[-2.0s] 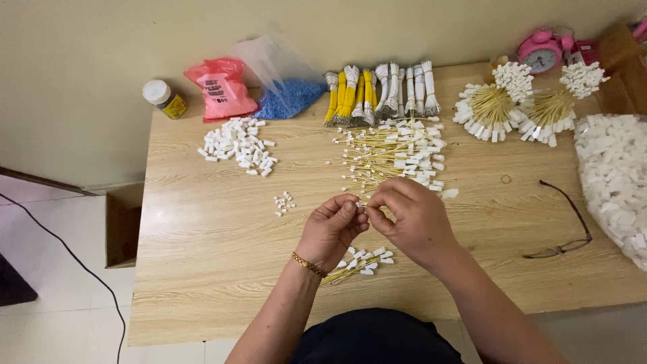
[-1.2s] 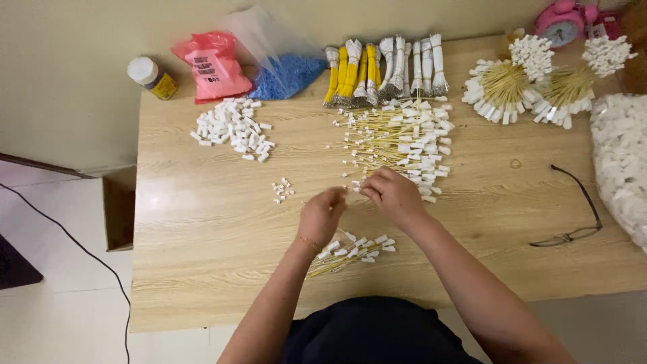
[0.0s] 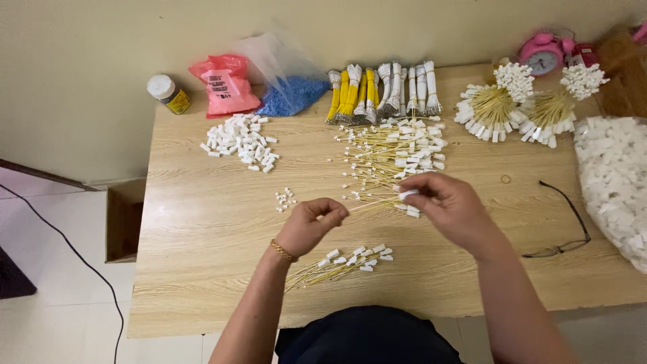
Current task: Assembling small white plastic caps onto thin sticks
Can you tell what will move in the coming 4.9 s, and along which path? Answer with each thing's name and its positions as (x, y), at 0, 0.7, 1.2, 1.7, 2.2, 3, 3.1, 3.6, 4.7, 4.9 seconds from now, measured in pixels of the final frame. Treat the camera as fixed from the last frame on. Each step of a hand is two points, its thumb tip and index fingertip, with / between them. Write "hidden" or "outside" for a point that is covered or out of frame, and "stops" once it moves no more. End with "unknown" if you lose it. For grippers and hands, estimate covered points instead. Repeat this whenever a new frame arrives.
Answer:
thin yellow wire with white connector: (376, 202) (371, 205) (377, 201) (393, 200) (408, 195) (394, 194) (394, 193) (397, 197) (406, 187) (406, 189)
left hand: (344, 214)/(347, 213) (329, 216)/(328, 209) (298, 200)/(297, 200) (344, 187)/(350, 181) (352, 192)/(360, 187) (347, 187)/(352, 184) (345, 186)/(351, 183) (346, 188)/(352, 186) (352, 190)/(357, 189) (353, 192)/(357, 189)
right hand: (408, 202)/(402, 187) (363, 209)/(365, 209) (364, 208)/(363, 205) (372, 201)/(373, 198) (382, 194)/(380, 201) (367, 186)/(363, 186) (367, 190)/(361, 189) (373, 198)/(366, 198) (372, 191)/(374, 193) (368, 190)/(371, 193)

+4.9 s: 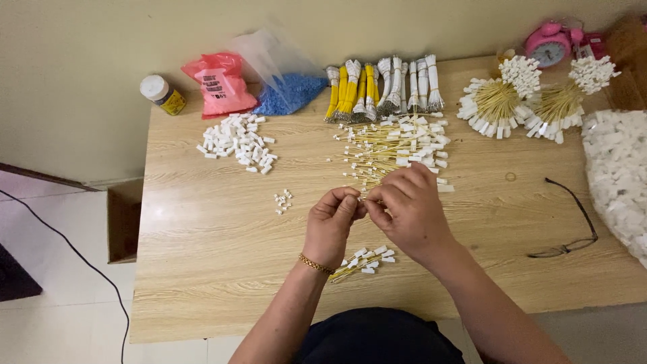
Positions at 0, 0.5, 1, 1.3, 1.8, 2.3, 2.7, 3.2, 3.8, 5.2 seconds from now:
thin yellow wire with white connector: (406, 194) (403, 192) (404, 191) (400, 197) (380, 198) (394, 199) (396, 198) (399, 199) (396, 202) hidden
tiny white plastic cap: (360, 198) (359, 196) (362, 196) (362, 196) (341, 189) (359, 193) (361, 196) (361, 197) (359, 196) hidden
left hand: (351, 197)/(355, 193) (350, 195)/(355, 194) (355, 195)/(360, 193) (355, 195)/(360, 194) (336, 185)/(340, 183) (351, 191)/(355, 188) (352, 193)/(357, 191) (354, 196)/(358, 193) (328, 264)/(317, 238) (359, 219)/(359, 215)
right hand: (366, 197)/(369, 201) (366, 196)/(370, 200) (371, 197)/(374, 198) (371, 198)/(373, 200) (380, 197)/(381, 197) (371, 198)/(374, 198) (372, 198)/(375, 201) (367, 198)/(370, 201) (368, 199)/(370, 196) (373, 219)/(368, 214)

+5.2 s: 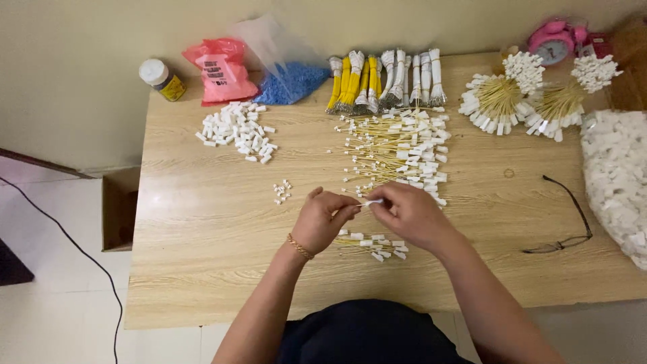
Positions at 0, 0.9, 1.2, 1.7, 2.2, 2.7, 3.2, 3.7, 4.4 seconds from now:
thin yellow wire with white connector: (362, 205) (355, 214) (368, 202) (378, 194) (394, 193) (403, 189) (404, 194) stops
tiny white plastic cap: hidden hidden hidden hidden (349, 178) (358, 186) stops
left hand: (360, 208)/(360, 204) (344, 218)/(344, 218) (314, 201)/(311, 196) (291, 194)/(289, 192) (344, 180)/(349, 171) (352, 187)/(358, 180) stops
right hand: (374, 209)/(369, 203) (351, 214)/(351, 216) (355, 206)/(356, 207) (362, 198)/(362, 199) (371, 192)/(373, 192) (376, 191)/(376, 194) (372, 188)/(371, 190) (373, 189)/(373, 189) (373, 188)/(376, 192)

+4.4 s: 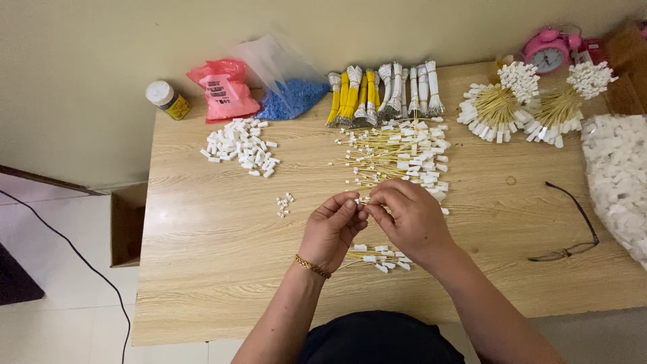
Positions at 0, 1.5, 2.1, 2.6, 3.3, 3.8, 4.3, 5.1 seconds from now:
thin yellow wire with white connector: hidden (338, 243) (370, 207) (361, 215) (379, 210) (380, 207) (390, 214) (393, 206)
tiny white plastic cap: hidden hidden hidden hidden hidden (341, 200) (356, 207) (354, 200)
left hand: (351, 203)/(356, 196) (344, 246)/(343, 240) (340, 219)/(342, 215) (350, 222)/(349, 221) (286, 214)/(285, 210) (340, 204)/(337, 197) (352, 210)/(353, 203) (348, 203)/(350, 196)
right hand: (371, 202)/(374, 206) (360, 230)/(357, 222) (404, 202)/(401, 194) (355, 219)/(353, 220) (365, 213)/(365, 212) (361, 203)/(360, 200) (369, 209)/(369, 212) (364, 200)/(358, 198)

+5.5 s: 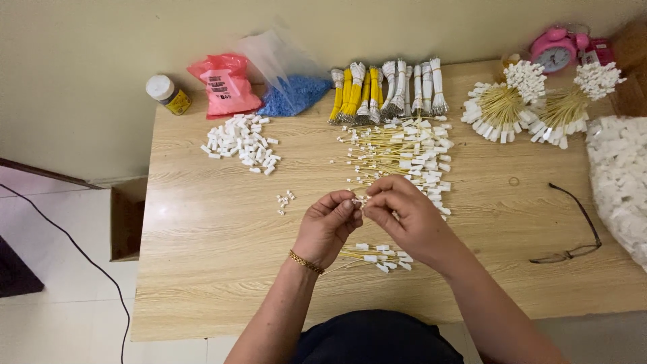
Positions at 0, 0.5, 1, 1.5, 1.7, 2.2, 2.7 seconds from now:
tiny white plastic cap: (356, 200) (358, 204) (360, 205) (361, 204) (363, 205) (369, 196) hidden
left hand: (350, 203)/(352, 197) (352, 207)/(355, 200) (355, 206)/(357, 200) (356, 207)/(358, 200) (360, 208)/(361, 201) (358, 217)/(356, 206) (362, 241)/(362, 233)
right hand: (369, 208)/(369, 208) (370, 203)/(375, 203) (371, 201)/(376, 204) (372, 199)/(375, 203) (369, 199)/(372, 203) (376, 195)/(378, 195) (366, 233)/(364, 227)

